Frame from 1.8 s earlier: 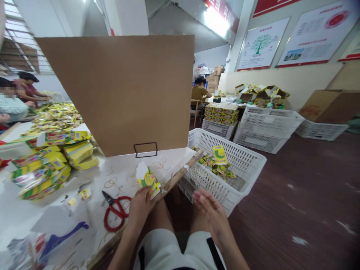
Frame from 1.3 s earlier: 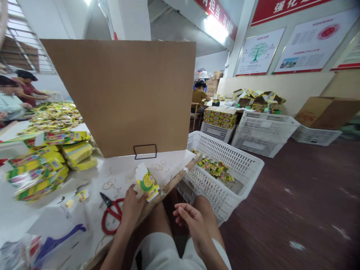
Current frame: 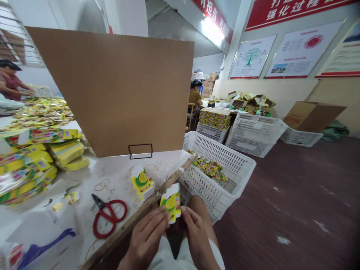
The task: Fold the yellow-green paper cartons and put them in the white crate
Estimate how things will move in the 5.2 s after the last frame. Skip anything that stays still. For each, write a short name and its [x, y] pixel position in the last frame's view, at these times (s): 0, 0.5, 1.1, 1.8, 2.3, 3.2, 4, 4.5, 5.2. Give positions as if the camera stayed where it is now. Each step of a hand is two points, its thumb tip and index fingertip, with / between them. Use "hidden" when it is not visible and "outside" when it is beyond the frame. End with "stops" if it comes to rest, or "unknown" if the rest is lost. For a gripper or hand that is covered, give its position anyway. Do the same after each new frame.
yellow-green paper carton: [171, 204] [167, 216] [164, 218] [169, 211] [175, 238] [172, 236] [172, 234] [208, 163] hidden
left hand: [161, 226]/[169, 220] [158, 221]/[157, 199] [161, 219]/[168, 205] [167, 218]/[155, 198] [175, 247]/[172, 224] [172, 236]/[171, 209] [173, 232]/[169, 208] [145, 194]/[146, 187] [141, 194]/[143, 191]
right hand: [181, 209]/[175, 216] [177, 217]/[175, 212] [172, 219]/[166, 218] [174, 218]/[173, 212] [179, 225]/[177, 221] [177, 227]/[176, 211] [177, 220]/[174, 208] [195, 194]/[197, 189] [180, 212]/[178, 211]

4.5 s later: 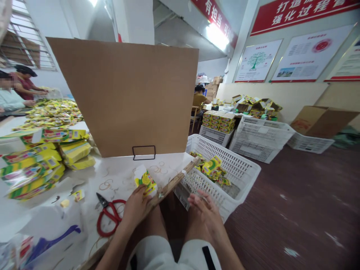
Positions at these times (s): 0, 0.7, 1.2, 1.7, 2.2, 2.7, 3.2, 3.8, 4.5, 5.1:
yellow-green paper carton: [145, 181] [146, 180] [169, 194] [167, 223] [170, 218] [174, 236] [174, 240] [174, 233] [178, 233] [232, 185]
left hand: [147, 194]/[149, 187] [144, 194]/[146, 190] [150, 215]/[158, 206] [161, 211]/[171, 205] [169, 212]/[166, 199] [172, 233]/[172, 211] [172, 233]/[174, 212] [171, 232]/[172, 211] [175, 220]/[173, 202] [144, 192]/[148, 189]
right hand: [197, 196]/[199, 191] [182, 212]/[180, 212] [186, 207]/[177, 213] [175, 224]/[176, 220] [176, 217]/[177, 224] [180, 220]/[174, 219] [185, 215]/[177, 210] [176, 227]/[178, 213] [180, 217]/[178, 209] [193, 205]/[189, 203]

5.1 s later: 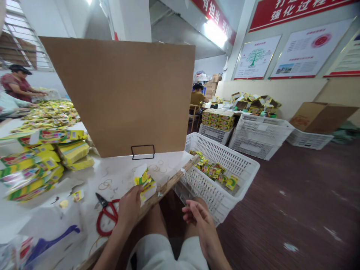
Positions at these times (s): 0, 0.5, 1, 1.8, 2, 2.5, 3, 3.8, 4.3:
yellow-green paper carton: [144, 181] [182, 193] [168, 211] [173, 218] [177, 214] [178, 239] [177, 228] [175, 233] [209, 161]
left hand: [143, 191]/[147, 189] [175, 228]/[187, 222] [163, 208]/[175, 201] [174, 215]/[177, 211] [176, 217]/[173, 204] [176, 238]/[173, 218] [175, 225]/[174, 207] [177, 226]/[175, 206] [155, 196]/[149, 180]
right hand: [192, 204]/[187, 202] [188, 205]/[186, 205] [175, 220]/[175, 215] [177, 218]/[177, 210] [181, 214]/[182, 212] [185, 217]/[182, 226] [186, 215]/[179, 207] [180, 219]/[179, 207] [206, 199]/[209, 192]

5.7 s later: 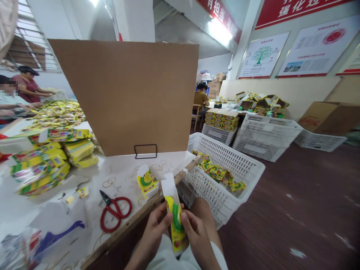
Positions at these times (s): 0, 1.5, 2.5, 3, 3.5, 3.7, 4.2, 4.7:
yellow-green paper carton: [175, 216] [183, 229] [183, 230] [224, 168] hidden hidden hidden hidden
yellow-green paper carton: [147, 181] [147, 181] [147, 181] [147, 179] [147, 180] [147, 182] [180, 201] [171, 219]
left hand: [174, 215]/[180, 204] [183, 228]/[181, 206] [185, 225]/[182, 204] [152, 191]/[153, 186] [146, 192]/[150, 192] [146, 189]/[151, 184] [178, 238]/[187, 225] [167, 223]/[178, 205]
right hand: [181, 215]/[173, 216] [188, 216]/[187, 206] [187, 212]/[184, 204] [198, 205]/[197, 199] [185, 210]/[181, 209] [187, 207]/[179, 209] [188, 211]/[187, 208] [180, 218]/[180, 217]

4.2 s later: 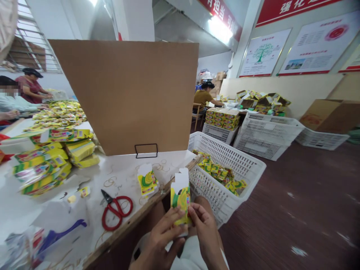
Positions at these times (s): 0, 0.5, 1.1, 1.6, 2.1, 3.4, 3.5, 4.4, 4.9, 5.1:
yellow-green paper carton: [180, 200] [171, 218] [171, 216] [175, 213] [182, 238] [179, 229] [179, 228] [212, 174] hidden hidden
yellow-green paper carton: [147, 181] [147, 181] [147, 181] [147, 181] [147, 181] [147, 181] [147, 181] [148, 181] [177, 194] [184, 201]
left hand: [179, 237]/[188, 223] [167, 222]/[179, 204] [169, 220]/[176, 205] [172, 212]/[162, 195] [179, 230]/[177, 216] [177, 227]/[178, 207] [177, 226]/[177, 206] [157, 192]/[155, 180] [165, 214]/[175, 207] [182, 233]/[186, 212]
right hand: [188, 209]/[187, 207] [180, 216]/[180, 216] [179, 214]/[176, 217] [178, 217]/[180, 200] [186, 211]/[185, 223] [181, 222]/[180, 207] [182, 220]/[180, 205] [213, 198]/[221, 189] [192, 203]/[184, 203] [187, 208]/[185, 209]

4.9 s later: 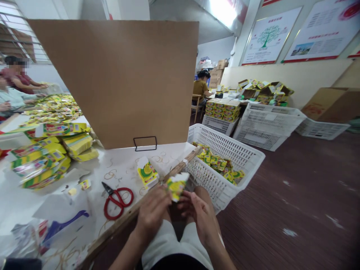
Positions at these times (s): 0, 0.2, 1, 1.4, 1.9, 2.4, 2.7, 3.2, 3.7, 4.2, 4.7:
yellow-green paper carton: [176, 186] [183, 192] [170, 205] [176, 202] [181, 225] [177, 216] [178, 216] [179, 220] hidden hidden hidden
left hand: [165, 204]/[174, 198] [182, 222]/[185, 203] [174, 201]/[177, 198] [174, 202]/[167, 187] [180, 221]/[175, 204] [176, 213]/[175, 195] [176, 216]/[177, 197] [178, 214]/[176, 195] [156, 185]/[153, 172] [148, 180]/[148, 176] [145, 180]/[144, 185]
right hand: [191, 194]/[183, 194] [186, 198]/[185, 199] [177, 206]/[178, 203] [180, 204]/[183, 198] [187, 202]/[185, 209] [184, 207]/[180, 196] [183, 209]/[184, 198] [183, 206]/[181, 196] [205, 190]/[210, 184] [188, 197]/[187, 196] [184, 199]/[184, 199]

